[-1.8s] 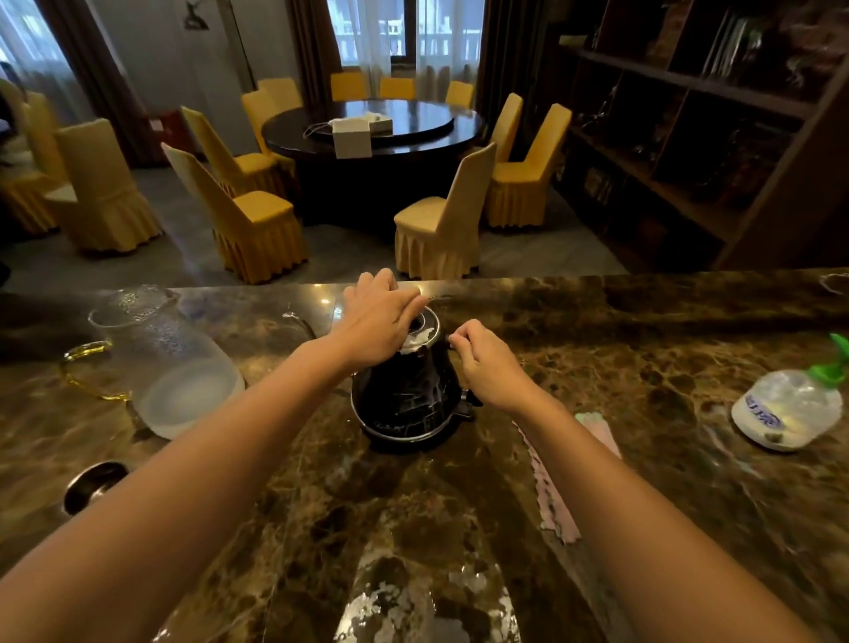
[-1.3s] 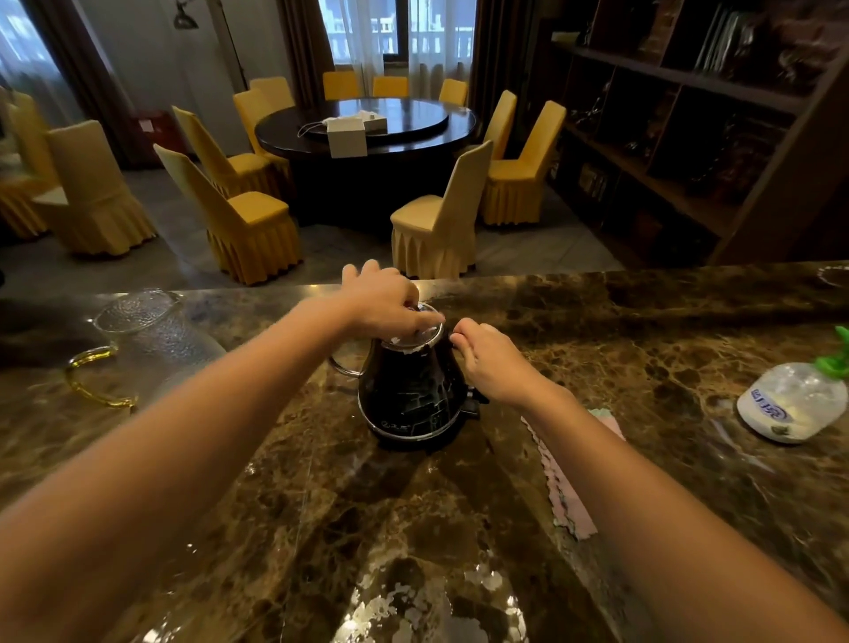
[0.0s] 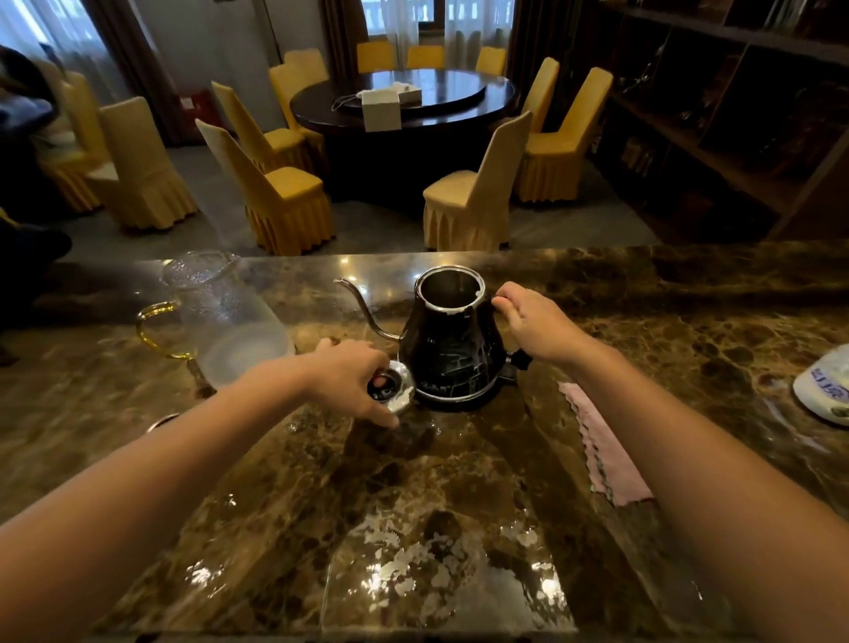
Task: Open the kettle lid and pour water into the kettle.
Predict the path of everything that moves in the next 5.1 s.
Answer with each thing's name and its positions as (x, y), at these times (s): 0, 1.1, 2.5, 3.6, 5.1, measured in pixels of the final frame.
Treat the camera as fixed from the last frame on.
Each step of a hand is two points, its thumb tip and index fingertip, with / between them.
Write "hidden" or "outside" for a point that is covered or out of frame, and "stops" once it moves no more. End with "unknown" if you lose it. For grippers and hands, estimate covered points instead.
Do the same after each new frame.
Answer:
silver kettle lid with black knob: (389, 387) (371, 442) stops
glass pitcher with gold handle: (228, 322) (228, 322) (219, 322) (289, 306) (357, 262)
left hand: (404, 419)/(386, 380) (400, 407)/(393, 402) (215, 309)/(176, 262) (365, 242)/(358, 185) (471, 213)/(470, 194)
right hand: (494, 297)/(494, 312) (512, 313)/(524, 275) (205, 358)/(249, 290) (295, 300)/(336, 273) (369, 255)/(365, 251)

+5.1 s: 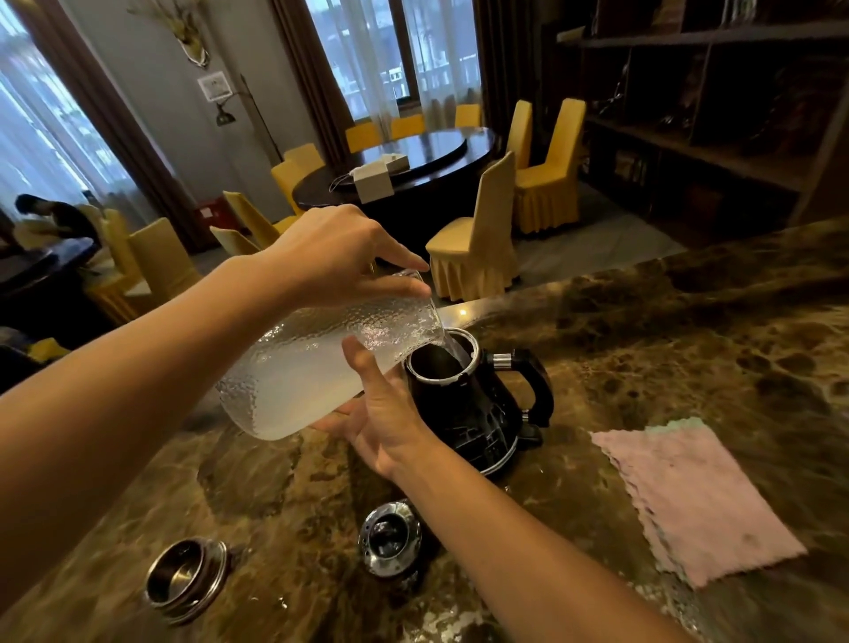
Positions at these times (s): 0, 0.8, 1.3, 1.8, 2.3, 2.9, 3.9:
glass pitcher with gold handle: (325, 355) (307, 355) (302, 355) (300, 351) (301, 340) (296, 324) (288, 274)
left hand: (432, 283)/(435, 259) (419, 282)/(423, 255) (416, 287)/(418, 260) (422, 285)/(424, 257) (427, 284)/(430, 253) (434, 272)/(433, 240) (440, 240)/(435, 206)
right hand: (333, 348)/(342, 335) (320, 346)/(333, 335) (314, 343)/(324, 328) (305, 336)/(323, 325) (310, 325)/(330, 322) (307, 302)/(327, 305) (290, 257)/(323, 283)

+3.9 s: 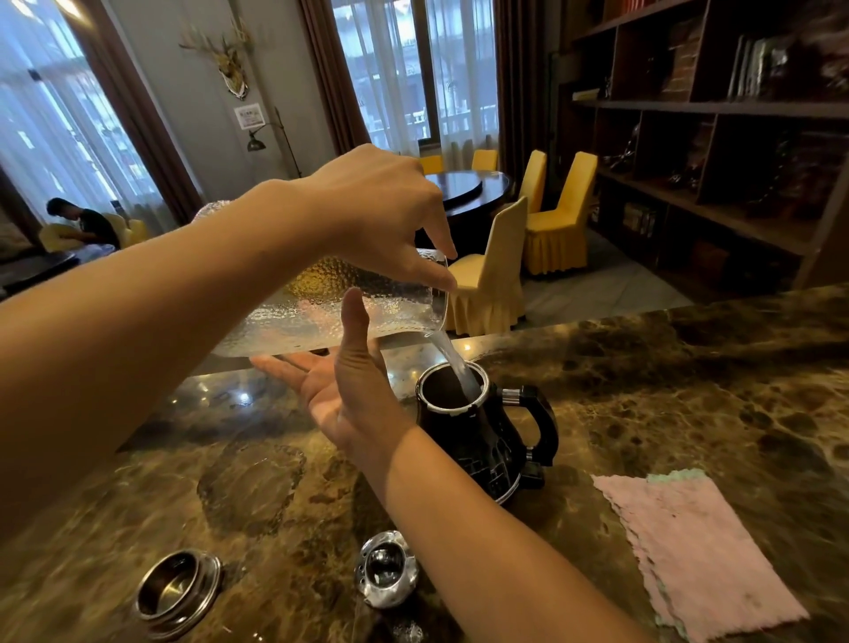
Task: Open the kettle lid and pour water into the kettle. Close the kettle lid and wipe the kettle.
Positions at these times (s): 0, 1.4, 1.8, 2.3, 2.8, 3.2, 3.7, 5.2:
glass pitcher with gold handle: (325, 298) (347, 275) (325, 278) (269, 420) (247, 467) (222, 448) (206, 441) (223, 436)
left hand: (466, 279)/(461, 248) (491, 312)/(489, 277) (410, 220)/(409, 163) (239, 360)/(217, 322) (211, 433)/(191, 392) (185, 421)/(180, 378) (172, 418)/(170, 378) (441, 556)/(444, 521)
right hand: (335, 285)/(348, 308) (374, 279)/(340, 296) (309, 287)/(367, 260) (239, 432)/(289, 367) (217, 492)/(273, 407) (186, 475)/(255, 400) (167, 462)/(238, 399) (523, 546)/(516, 540)

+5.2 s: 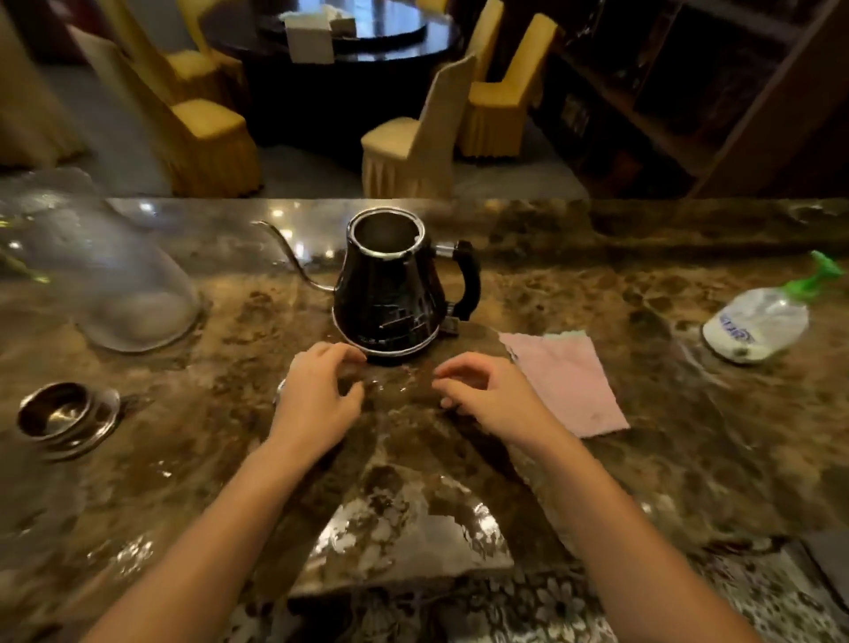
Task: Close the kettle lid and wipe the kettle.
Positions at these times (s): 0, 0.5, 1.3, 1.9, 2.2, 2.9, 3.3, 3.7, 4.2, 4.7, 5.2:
silver kettle lid with black knob: (283, 390) (261, 431) (373, 225) (395, 222) (399, 223) (400, 221) (406, 220) (412, 220) (416, 217) (407, 211) (378, 174)
pink and green cloth: (568, 382) (568, 382) (568, 382) (568, 382) (568, 382) (568, 382) (573, 386) (560, 381) (552, 378) (562, 232) (407, 241)
left hand: (362, 387)/(366, 359) (285, 439)/(284, 417) (368, 208)/(376, 192) (397, 200)/(407, 195) (402, 214)/(408, 209) (403, 219)/(412, 212) (396, 220)/(411, 203) (395, 218)/(409, 201) (395, 220)/(409, 203) (397, 219)/(410, 200) (358, 234)/(378, 205)
right hand: (438, 379)/(432, 374) (411, 395)/(402, 378) (426, 391)/(421, 372) (429, 390)/(422, 364) (427, 389)/(422, 365) (492, 333)/(488, 315) (519, 352)/(536, 328) (519, 374)/(538, 339) (582, 349)/(560, 347) (614, 191)/(566, 165) (388, 219)/(422, 196)

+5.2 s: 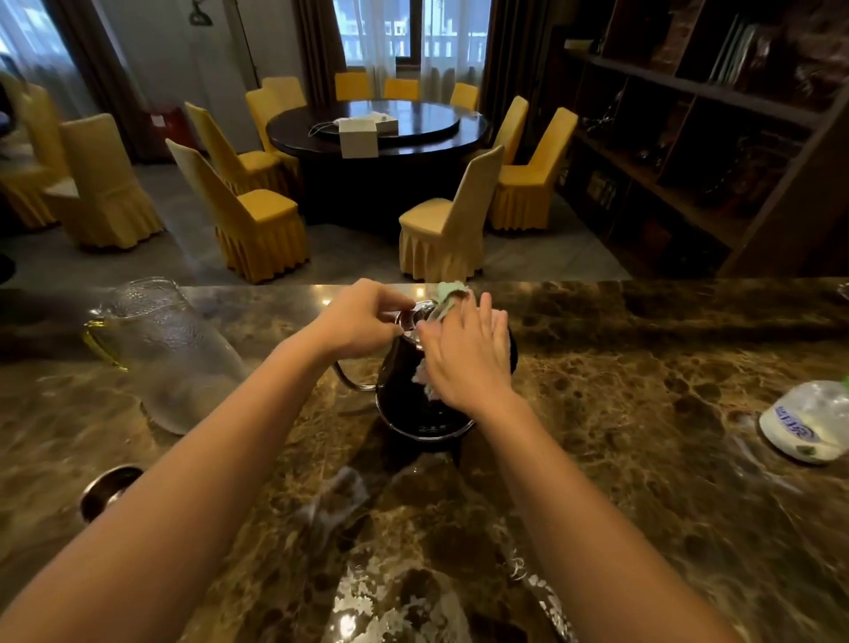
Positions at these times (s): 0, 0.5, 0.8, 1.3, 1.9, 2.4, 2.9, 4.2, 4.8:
pink and green cloth: (444, 331) (459, 334) (437, 295) (449, 304) (458, 367) (440, 376) (434, 351) (462, 298) (466, 345)
left hand: (401, 332)/(419, 305) (390, 331)/(421, 307) (389, 342)/(426, 318) (387, 326)/(426, 319) (453, 316)/(455, 293) (435, 329)/(436, 290) (430, 313)/(419, 265) (442, 318)/(438, 275) (436, 321)/(434, 272)
right hand: (429, 320)/(459, 295) (445, 309)/(448, 297) (436, 273)/(426, 300) (458, 286)/(451, 280) (458, 366)/(466, 343) (446, 358)/(454, 339) (431, 360)/(438, 319) (450, 289)/(431, 288) (456, 334)/(435, 335)

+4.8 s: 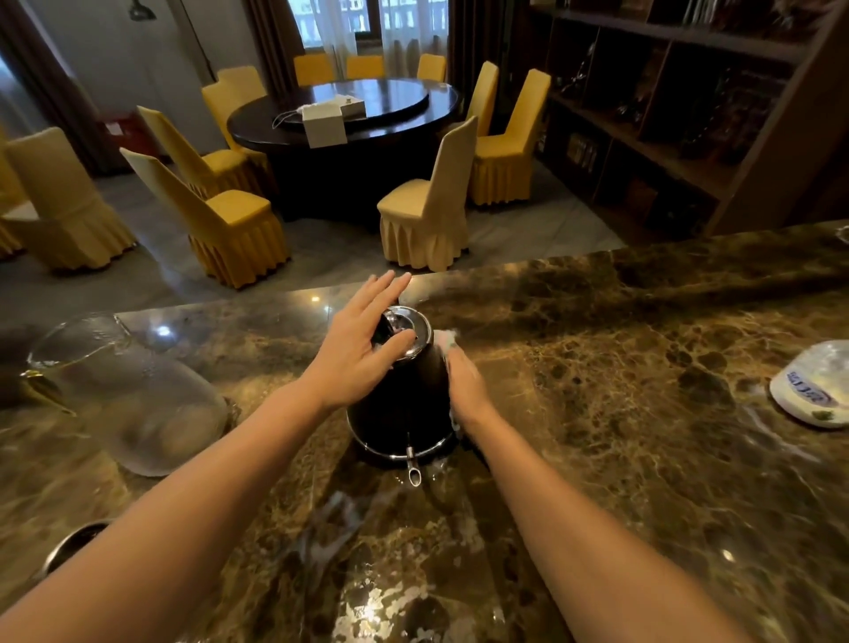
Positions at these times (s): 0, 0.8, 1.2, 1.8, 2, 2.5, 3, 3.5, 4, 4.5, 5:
black gooseneck kettle: (403, 398) (375, 387) (383, 391) (355, 401) (352, 404) (342, 415) (348, 411) (336, 422) (326, 419) (332, 425) (373, 412)
pink and green cloth: (448, 351) (413, 391) (368, 285) (412, 353) (410, 362) (400, 350) (377, 359) (365, 373) (348, 374) (336, 366) (482, 304)
left hand: (412, 327)/(405, 272) (391, 300)/(364, 322) (372, 313)/(369, 320) (333, 330)/(342, 300) (333, 322)/(351, 307) (263, 302)/(302, 302) (270, 296)/(309, 300) (323, 331)/(326, 305) (297, 319)/(302, 318) (295, 338)/(297, 298) (351, 320)/(347, 316)
right hand: (439, 337)/(417, 337) (402, 399)/(407, 385) (374, 289)/(369, 322) (369, 307)/(375, 327) (401, 311)/(388, 333) (302, 345)/(322, 319) (347, 346)/(336, 282) (329, 340)/(376, 281) (310, 350)/(299, 309) (318, 338)/(333, 341) (504, 255)/(454, 262)

